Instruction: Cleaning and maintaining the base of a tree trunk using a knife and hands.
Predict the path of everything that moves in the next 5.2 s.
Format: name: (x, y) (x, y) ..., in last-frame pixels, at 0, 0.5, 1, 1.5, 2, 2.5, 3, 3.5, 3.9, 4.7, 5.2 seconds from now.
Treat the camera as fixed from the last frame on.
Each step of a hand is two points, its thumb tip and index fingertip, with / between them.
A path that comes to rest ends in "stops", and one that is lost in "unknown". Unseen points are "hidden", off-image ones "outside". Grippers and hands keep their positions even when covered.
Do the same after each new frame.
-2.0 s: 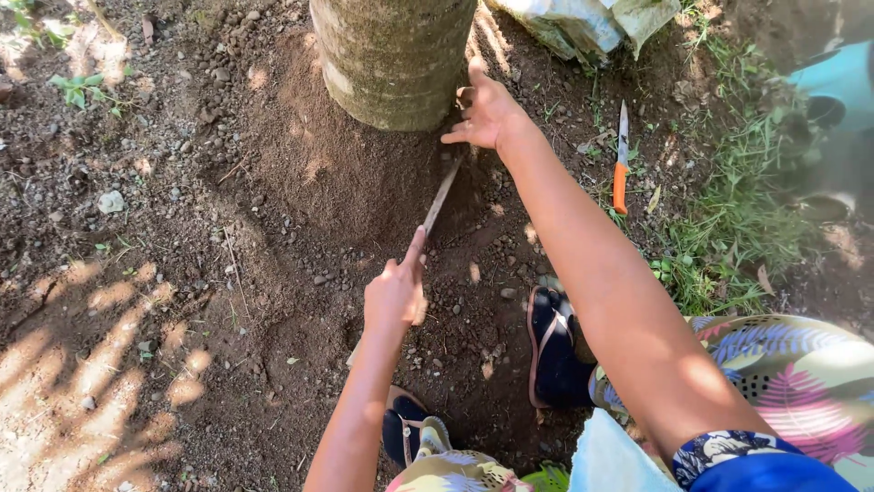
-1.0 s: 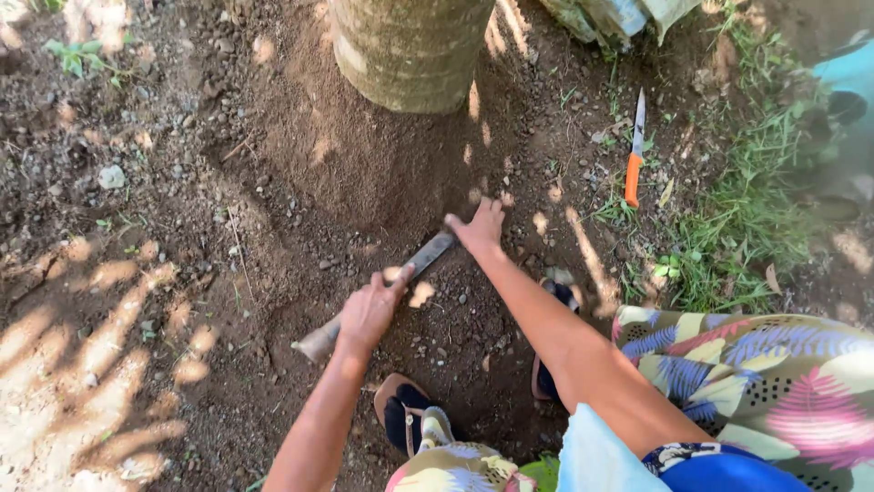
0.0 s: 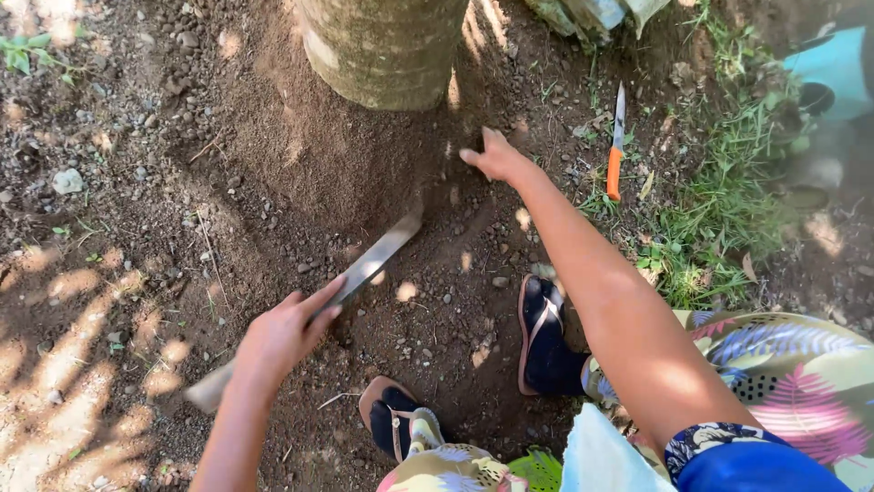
long machete with wooden handle: (324, 303) (405, 277) (430, 250) (417, 206) (462, 201) (458, 172) (463, 135) (470, 184) (468, 170) (443, 159) (458, 196)
left hand: (337, 311)/(341, 277) (428, 269)/(430, 244) (442, 243)/(432, 223) (430, 193)/(417, 170) (475, 198)/(460, 183) (473, 166)/(458, 148) (469, 127)/(454, 116) (481, 192)/(469, 173) (481, 162)/(469, 146) (454, 160)/(432, 142) (471, 195)/(452, 183)
right hand: (461, 156)/(486, 128) (474, 200)/(484, 177) (482, 139)/(484, 120) (493, 139)/(490, 124) (469, 140)/(478, 121) (482, 80)/(472, 72) (499, 82)/(497, 74) (476, 47)/(481, 31) (473, 85)/(474, 80) (448, 43)/(435, 45) (440, 40)/(419, 59)

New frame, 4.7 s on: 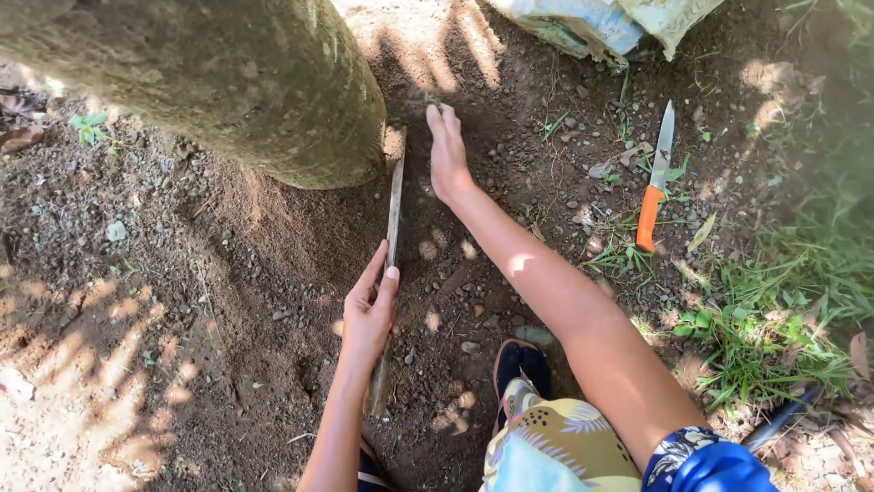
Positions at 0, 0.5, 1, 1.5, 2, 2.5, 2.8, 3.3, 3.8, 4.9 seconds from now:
long machete with wooden handle: (389, 267) (414, 298) (314, 286) (403, 309) (426, 290) (438, 278) (433, 266) (418, 214) (410, 178) (449, 271)
left hand: (396, 272)/(384, 243) (423, 303)/(416, 277) (326, 302)/(328, 265) (426, 316)/(422, 290) (444, 286)/(439, 257) (455, 273)/(448, 245) (448, 268)/(438, 240) (434, 198)/(411, 172) (429, 168)/(408, 139) (459, 277)/(456, 252)
right hand: (433, 109)/(431, 103) (374, 148)/(393, 137) (428, 117)/(412, 133) (479, 131)/(494, 114) (492, 146)/(494, 147) (498, 144)/(492, 146) (495, 137)/(491, 135) (461, 103)/(472, 93) (421, 68)/(422, 40) (491, 126)/(503, 117)

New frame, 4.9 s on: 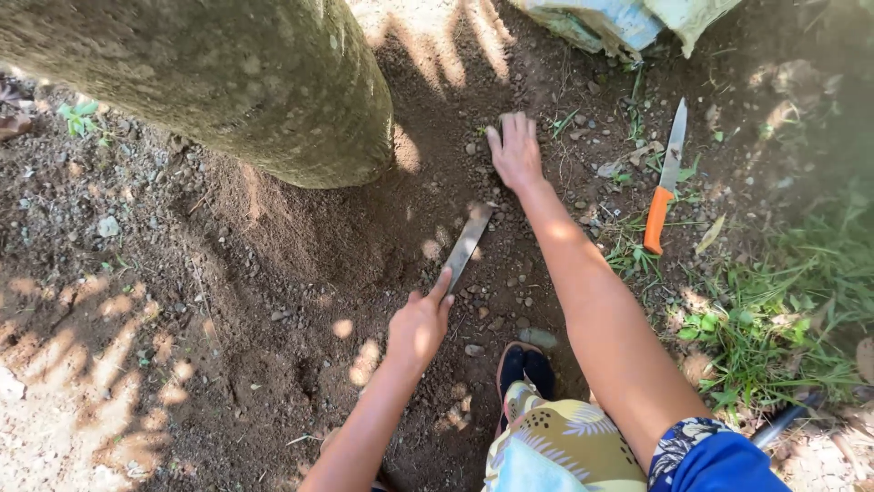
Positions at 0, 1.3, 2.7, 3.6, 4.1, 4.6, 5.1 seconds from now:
long machete with wooden handle: (440, 290) (379, 348) (288, 416) (375, 348) (325, 357) (228, 359) (201, 370)
left hand: (451, 297)/(448, 269) (409, 345)/(394, 296) (308, 418)/(317, 376) (394, 347)/(396, 312) (350, 366)/(347, 321) (242, 371)/(247, 335) (198, 390)/(215, 358)
right hand: (490, 129)/(503, 118) (462, 165)/(455, 173) (489, 177)/(517, 151) (465, 222)/(475, 215) (454, 205)/(442, 205) (394, 202)/(380, 207) (366, 185)/(346, 200)

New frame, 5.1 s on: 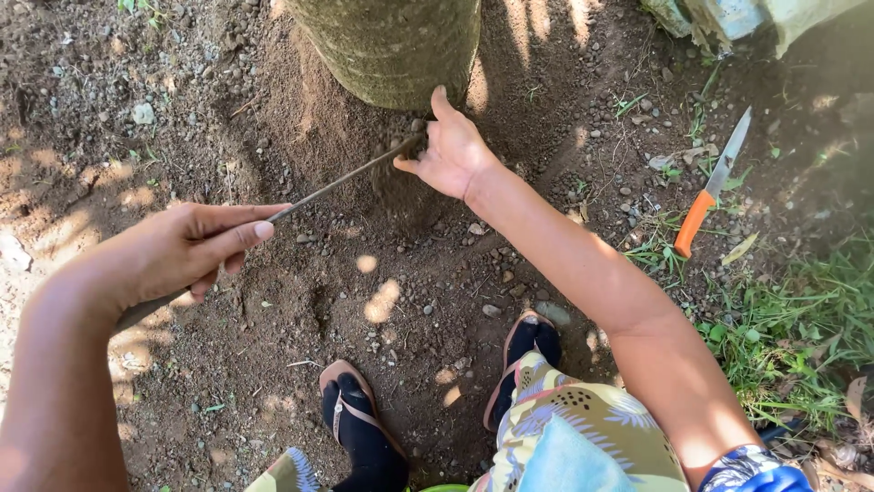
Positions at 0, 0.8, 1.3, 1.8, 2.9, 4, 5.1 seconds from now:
long machete with wooden handle: (270, 221) (230, 274) (406, 291) (408, 275) (211, 246) (320, 297) (201, 209)
left hand: (270, 236)/(280, 217) (268, 294)/(279, 265) (425, 295)/(427, 264) (430, 275)/(435, 245) (262, 258)/(261, 220) (331, 304)/(339, 299) (194, 200)/(206, 185)
right hand: (440, 86)/(408, 107) (465, 128)/(448, 138) (522, 158)/(544, 141) (519, 175)/(525, 171) (405, 157)/(387, 163) (442, 259)/(452, 224) (394, 185)/(380, 170)

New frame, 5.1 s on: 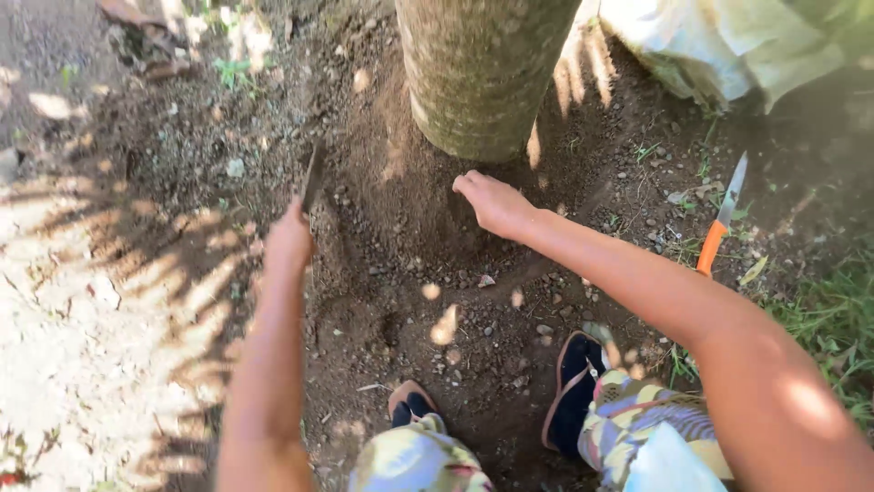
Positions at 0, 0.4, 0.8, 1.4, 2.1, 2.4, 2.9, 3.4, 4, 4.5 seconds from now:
long machete with wooden handle: (298, 225) (297, 188) (320, 182) (284, 140) (314, 160) (282, 126) (326, 134) (307, 181) (371, 188) (377, 190)
left hand: (297, 217)/(301, 207) (296, 199)/(296, 164) (323, 181)/(314, 152) (288, 153)/(276, 122) (307, 170)/(323, 136) (283, 132)/(275, 110) (333, 139)/(325, 104) (293, 209)/(309, 166) (379, 201)/(356, 167) (384, 210)/(367, 167)
right hand: (471, 205)/(460, 194) (447, 208)/(432, 172) (415, 181)/(402, 141) (372, 152)/(367, 116) (371, 110)/(345, 49) (377, 113)/(369, 81) (372, 119)/(356, 50) (380, 137)/(361, 84) (347, 130)/(349, 86) (348, 115)/(354, 83)

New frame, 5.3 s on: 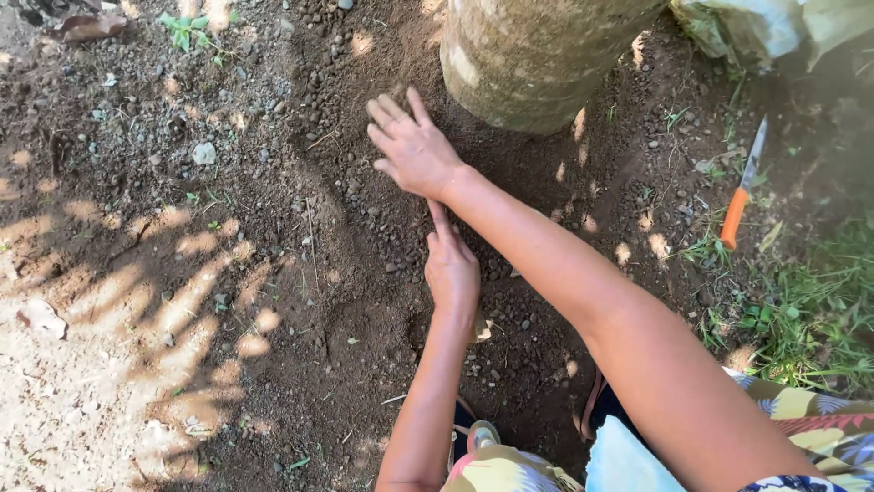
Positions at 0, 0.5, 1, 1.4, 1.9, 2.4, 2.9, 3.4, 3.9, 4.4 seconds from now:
long machete with wooden handle: (444, 232) (445, 293) (400, 305) (465, 331) (550, 343) (550, 278) (485, 326) (482, 296) stops
left hand: (454, 235)/(427, 199) (443, 324)/(444, 272) (410, 314)/(382, 281) (474, 334)/(438, 303) (564, 347)/(514, 315) (531, 263)/(540, 245) (450, 331)/(444, 326) (449, 296)/(437, 283) (522, 235)/(485, 225) (537, 227)/(514, 212)
right hand: (371, 163)/(364, 119) (421, 163)/(397, 136) (401, 207)/(386, 171) (435, 270)/(420, 237) (503, 275)/(493, 266) (562, 162)/(567, 160) (587, 114)/(590, 97) (569, 123)/(592, 104) (540, 198)/(560, 188) (553, 193)/(557, 192)

